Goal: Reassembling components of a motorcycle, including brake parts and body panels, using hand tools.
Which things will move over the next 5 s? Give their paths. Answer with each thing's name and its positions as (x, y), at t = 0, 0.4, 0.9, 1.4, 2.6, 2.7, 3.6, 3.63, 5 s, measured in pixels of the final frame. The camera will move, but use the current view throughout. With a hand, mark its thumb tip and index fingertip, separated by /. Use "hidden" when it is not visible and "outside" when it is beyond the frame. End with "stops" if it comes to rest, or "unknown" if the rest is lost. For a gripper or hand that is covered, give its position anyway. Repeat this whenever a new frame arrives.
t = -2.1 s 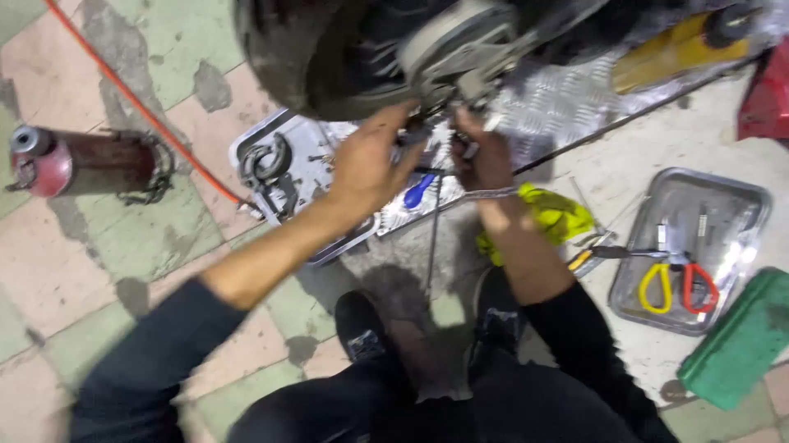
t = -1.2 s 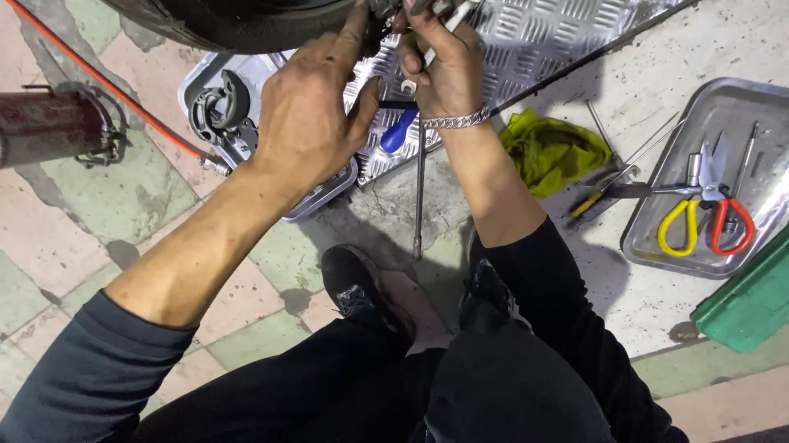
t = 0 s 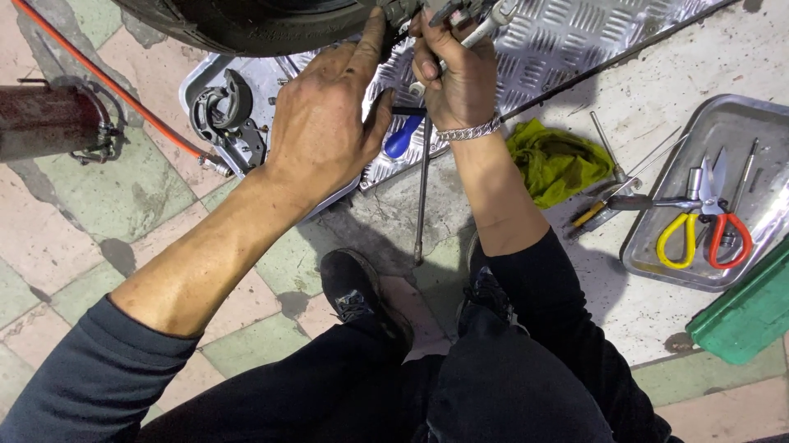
silver combination wrench: (461, 49) (459, 53) (456, 52) (455, 57) (461, 50) (462, 51) (449, 59) (448, 59) (441, 59)
right hand: (423, 21)/(424, 19) (428, 18)/(427, 23) (426, 14)/(425, 27) (424, 19)/(434, 33) (424, 20)/(427, 23) (422, 18)/(428, 16) (428, 18)/(419, 24) (428, 18)/(419, 25) (430, 22)/(428, 34)

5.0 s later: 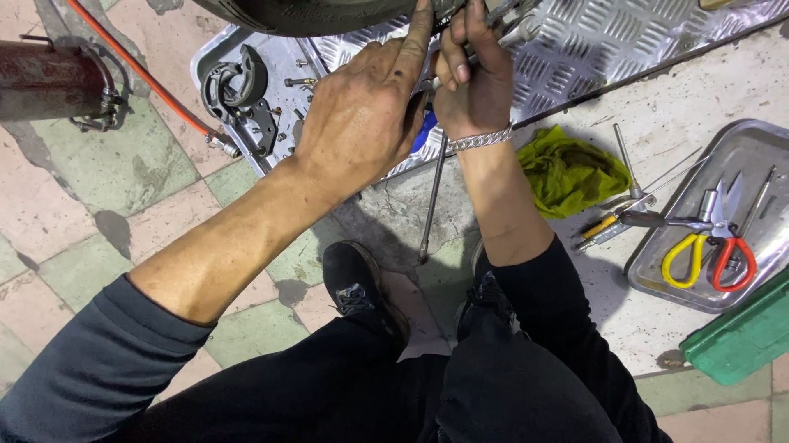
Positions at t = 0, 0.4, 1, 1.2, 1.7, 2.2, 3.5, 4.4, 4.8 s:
silver combination wrench: (477, 57) (489, 54) (479, 69) (488, 92) (481, 96) (484, 98) (505, 119) (461, 41) (457, 46)
long black T-handle socket wrench: (435, 181) (435, 181) (435, 181) (435, 181) (435, 181) (435, 181) (435, 181) (428, 179) (295, 196)
left hand: (429, 92)/(419, 8) (427, 95)/(418, 9) (424, 92)/(419, 9) (427, 95)/(416, 9) (423, 96)/(420, 9) (423, 101)/(420, 11) (409, 101)/(408, 12) (407, 217)/(419, 193) (315, 202)/(287, 165)
right hand: (470, 16)/(467, 28) (469, 9)/(467, 30) (497, 26)/(475, 39) (512, 37)/(462, 11) (494, 49)/(461, 23) (492, 48)/(477, 45) (519, 68)/(459, 39) (460, 55)/(443, 62) (453, 56)/(445, 62)

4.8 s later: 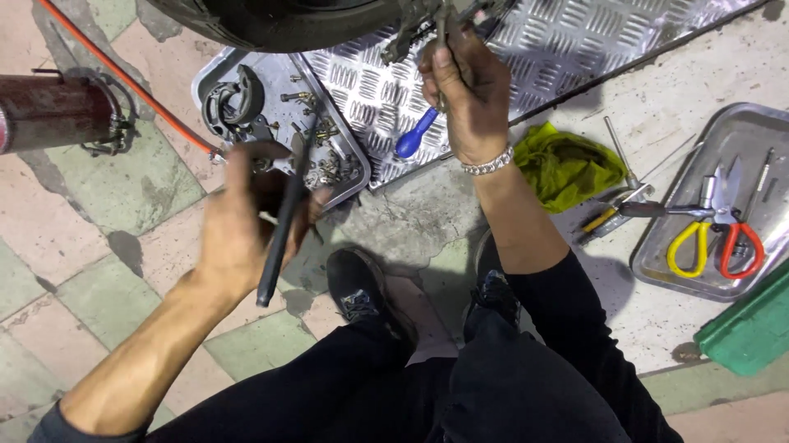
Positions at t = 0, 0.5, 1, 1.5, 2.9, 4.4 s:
silver combination wrench: (443, 43) (466, 39) (466, 35) (461, 34) (455, 30) (454, 27)
long black T-handle socket wrench: (293, 191) (178, 177) (235, 73) (232, 80) (260, 76) (95, 152)
left hand: (315, 200)/(287, 166) (4, 182)/(0, 229) (20, 79)/(80, 101) (0, 86)/(85, 105) (149, 123)/(155, 120) (34, 120)/outside
right hand: (440, 53)/(433, 60) (458, 51)/(443, 57) (459, 46)/(448, 65) (455, 47)/(446, 59) (459, 39)/(447, 23) (445, 24)/(432, 30)

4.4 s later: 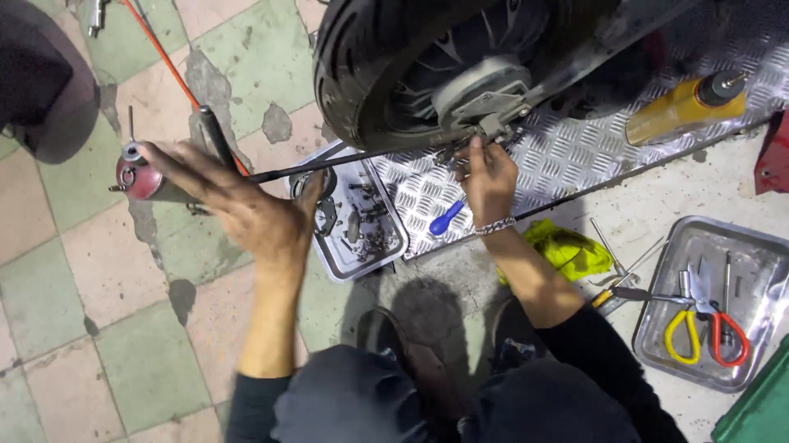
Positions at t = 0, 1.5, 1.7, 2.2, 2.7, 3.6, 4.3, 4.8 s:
silver combination wrench: (478, 145) (482, 145) (485, 147) (484, 150) (482, 206) hidden hidden hidden
long black T-handle socket wrench: (327, 164) (342, 175) (343, 174) (349, 172) (336, 208) (696, 319) stops
small silver T-wrench: (618, 266) (618, 266) (618, 266) (618, 266) (618, 266) (630, 277) (637, 326) (669, 328)
thin yellow-handled screwdriver: (604, 297) (604, 297) (604, 297) (604, 297) (604, 297) (604, 297) (667, 353) (724, 342)
small dark socket: hidden hidden hidden hidden hidden hidden (471, 220) (444, 209)
left hand: (259, 161)/(205, 149) (291, 177)/(316, 192) (303, 177)/(312, 193) (298, 190)/(288, 195) (271, 218)/(274, 232) (527, 349)/(534, 333) (475, 240)/(470, 209) (456, 215)/(450, 201)
right hand: (474, 143)/(465, 146) (483, 149)/(467, 155) (483, 149)/(467, 162) (483, 143)/(469, 163) (479, 193)/(472, 201) (636, 289)/(663, 288) (684, 300)/(689, 309) (504, 198)/(512, 190)

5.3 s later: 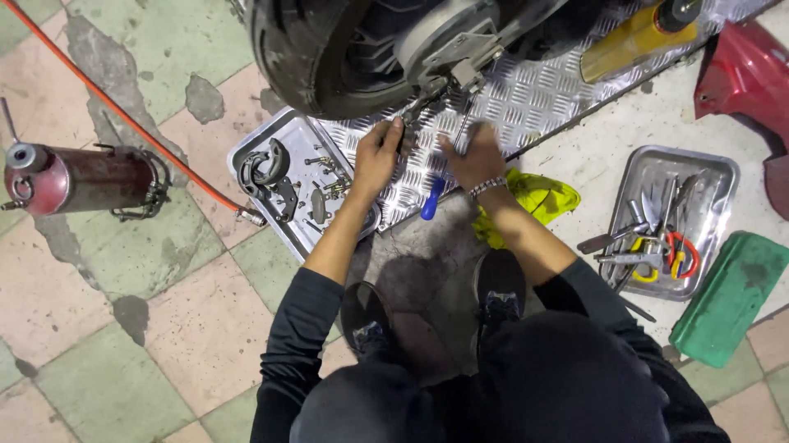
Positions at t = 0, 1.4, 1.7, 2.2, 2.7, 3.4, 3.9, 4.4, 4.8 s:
blue-handled screwdriver: (440, 178) (325, 167) (329, 158) (327, 154) (339, 154) stops
small dark socket: (402, 130) hidden hidden hidden (393, 130) (386, 122) (392, 125) (404, 122) (402, 122)
left hand: (401, 123)/(412, 140) (258, 214)/(261, 193) (257, 197)/(261, 177) (308, 166)/(316, 162) (406, 114)/(406, 134) (409, 118)/(400, 119) (411, 121)/(405, 116) (405, 117)/(411, 133) (401, 114)/(410, 128)
right hand: (437, 135)/(472, 128) (390, 108)/(384, 118) (396, 101)/(390, 111) (263, 211)/(248, 177) (266, 206)/(260, 176) stops

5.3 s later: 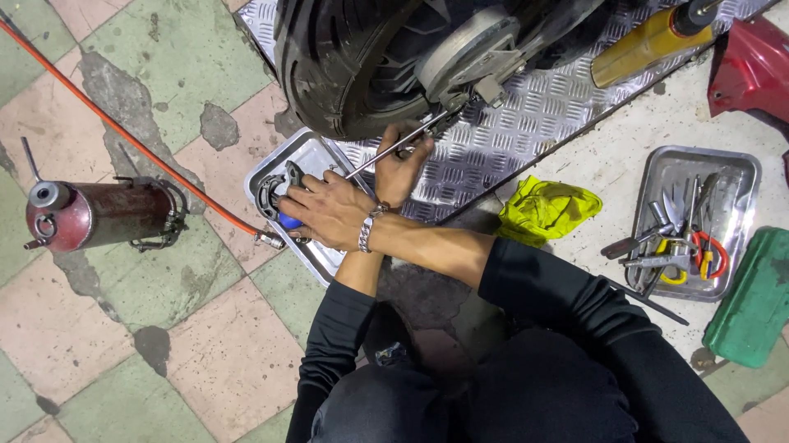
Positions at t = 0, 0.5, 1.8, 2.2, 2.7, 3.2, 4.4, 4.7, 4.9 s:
blue-handled screwdriver: (349, 176) (349, 176) (348, 178) (286, 269) (289, 324) (339, 305) hidden hidden hidden
small dark socket: (407, 145) (422, 148) (413, 146) (395, 161) (425, 138) hidden outside hidden hidden
left hand: (430, 137)/(423, 135) (418, 129)/(430, 148) (434, 142)/(423, 142) (417, 146)/(417, 143) (420, 134)/(430, 149) (423, 25)/outside unknown
right hand: (291, 235)/(284, 206) (292, 235)/(288, 206) (289, 235)/(286, 209) (231, 367)/(204, 322) (272, 371)/(257, 311) (327, 348)/(309, 294) unknown

